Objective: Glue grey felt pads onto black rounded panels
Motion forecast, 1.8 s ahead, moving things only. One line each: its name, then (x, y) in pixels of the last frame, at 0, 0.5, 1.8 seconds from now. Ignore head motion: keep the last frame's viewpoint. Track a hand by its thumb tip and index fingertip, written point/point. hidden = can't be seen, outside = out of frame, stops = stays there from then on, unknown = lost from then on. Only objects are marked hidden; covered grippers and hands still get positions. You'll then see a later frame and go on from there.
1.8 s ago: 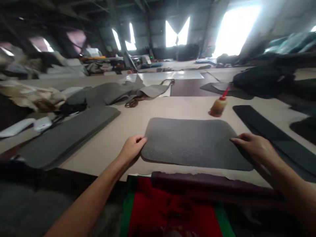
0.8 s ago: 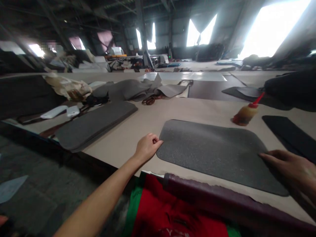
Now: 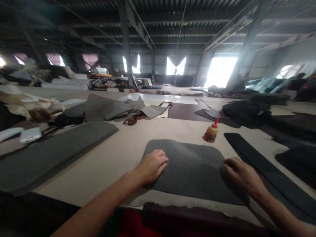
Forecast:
black rounded panel with grey felt backing: (190, 168) (184, 167) (184, 167)
left hand: (165, 163)/(166, 163) (172, 164)/(166, 150) (171, 164)/(166, 149)
right hand: (224, 165)/(224, 166) (214, 172)/(218, 163) (215, 165)/(217, 156)

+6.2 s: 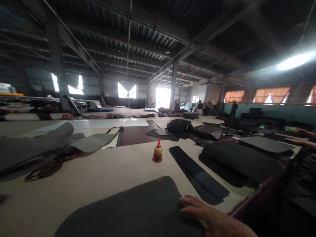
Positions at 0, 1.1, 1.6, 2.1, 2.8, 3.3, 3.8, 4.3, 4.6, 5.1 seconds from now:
black rounded panel with grey felt backing: (133, 212) (133, 212) (133, 231) outside (126, 173) (128, 187) (127, 163) (127, 158) (127, 156) (128, 154)
glue bottle with red nozzle: (158, 153) (167, 147) stops
right hand: outside/(182, 214) (162, 150)/(167, 147) (197, 231)/(184, 199) outside/(186, 219) (157, 140)/(158, 143) (154, 163)/(156, 163) (150, 149)/(151, 145) (150, 148)/(152, 146) (151, 148)/(153, 145) (151, 145)/(153, 143)

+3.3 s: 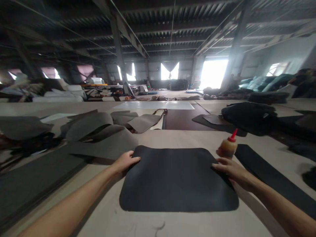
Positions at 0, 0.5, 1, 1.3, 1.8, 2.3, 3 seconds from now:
black rounded panel with grey felt backing: (177, 178) (174, 151) (173, 143) (173, 141) stops
left hand: (141, 157)/(139, 156) (146, 137)/(145, 133) (148, 139)/(147, 136) (149, 136)/(147, 128) (149, 135)/(145, 129) (149, 137)/(145, 132) (153, 141)/(151, 136)
right hand: (211, 162)/(212, 162) (204, 142)/(205, 136) (199, 137)/(202, 136) (201, 138)/(203, 134) (201, 135)/(204, 132) (200, 137)/(204, 135) (195, 143)/(195, 141)

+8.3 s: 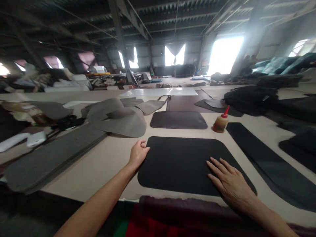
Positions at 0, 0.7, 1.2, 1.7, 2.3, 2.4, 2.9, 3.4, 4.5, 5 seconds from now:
glue bottle with red nozzle: (221, 123) (221, 123) hidden hidden (208, 161) (206, 165) (188, 164) (172, 162) (165, 166) (164, 166)
left hand: (149, 148)/(146, 142) (182, 180)/(180, 164) (178, 174)/(179, 162) (181, 177)/(179, 164) (198, 212)/(191, 182) (198, 213)/(191, 183) (201, 220)/(189, 182) (200, 217)/(189, 180) stops
right hand: (214, 180)/(206, 171) (225, 143)/(227, 137) unknown

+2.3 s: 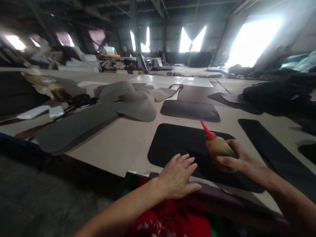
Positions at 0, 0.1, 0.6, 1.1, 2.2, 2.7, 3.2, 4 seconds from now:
glue bottle with red nozzle: (219, 149) (218, 153) (199, 149) (183, 146) (175, 149) (174, 149) (173, 149) (171, 136)
left hand: (204, 191)/(199, 166) (204, 192)/(199, 167) (207, 198)/(197, 166) (206, 196)/(197, 164) stops
right hand: (216, 155)/(219, 148) (215, 158)/(216, 150) (201, 155)/(204, 146) (189, 139)/(187, 140) (175, 150)/(176, 139) (174, 149)/(175, 140) (172, 148)/(173, 140) (170, 135)/(172, 129)

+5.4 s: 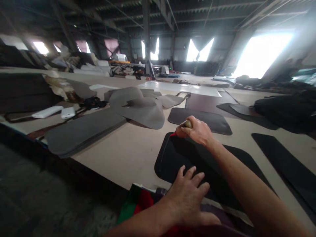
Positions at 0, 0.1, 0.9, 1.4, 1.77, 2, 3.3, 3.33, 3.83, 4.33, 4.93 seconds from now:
glue bottle with red nozzle: (184, 128) (184, 126) (236, 137) (286, 151) (307, 169) outside (285, 203) (278, 200) (212, 170) (189, 159) outside
left hand: (228, 229)/(211, 185) (230, 232)/(211, 186) (225, 223)/(212, 185) (217, 215)/(212, 185) (218, 215)/(211, 186) (218, 213)/(211, 185) (210, 199)/(209, 181) (205, 190)/(205, 176) (158, 160)/(163, 157) (156, 161)/(162, 156) (158, 161)/(160, 155)
right hand: (183, 128)/(186, 124) (184, 126)/(187, 122) (237, 134)/(240, 131) (287, 149)/(293, 146) (310, 165)/outside outside (294, 208)/(289, 191) (287, 203)/(282, 187) (215, 172)/(213, 160) (190, 161)/(191, 149) outside

